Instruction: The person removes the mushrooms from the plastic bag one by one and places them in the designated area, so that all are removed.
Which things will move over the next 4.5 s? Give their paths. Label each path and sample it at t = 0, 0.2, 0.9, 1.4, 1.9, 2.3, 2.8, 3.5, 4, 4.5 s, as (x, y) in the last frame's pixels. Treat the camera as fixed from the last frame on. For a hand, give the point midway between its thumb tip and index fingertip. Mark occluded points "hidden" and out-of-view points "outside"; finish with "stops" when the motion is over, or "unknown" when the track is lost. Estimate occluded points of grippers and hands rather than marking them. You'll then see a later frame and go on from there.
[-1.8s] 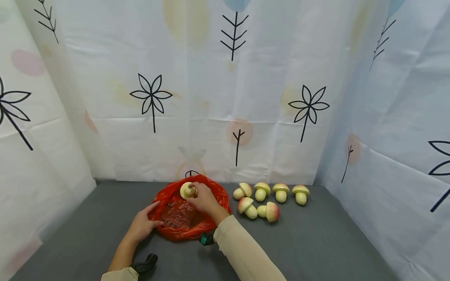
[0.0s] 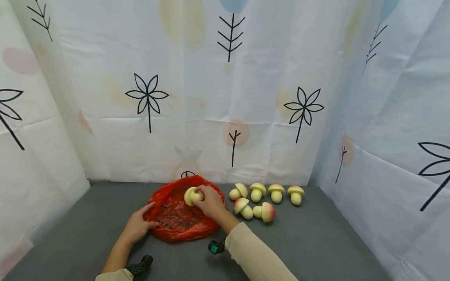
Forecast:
pale yellow toy mushroom: (193, 197) (196, 196) (216, 189) (241, 186) (260, 181) (274, 183) (283, 193) (284, 201) (284, 207) hidden
right hand: (193, 199) (196, 198) (217, 192) (244, 187) (266, 182) (281, 183) (290, 191) (291, 200) (291, 206) unknown

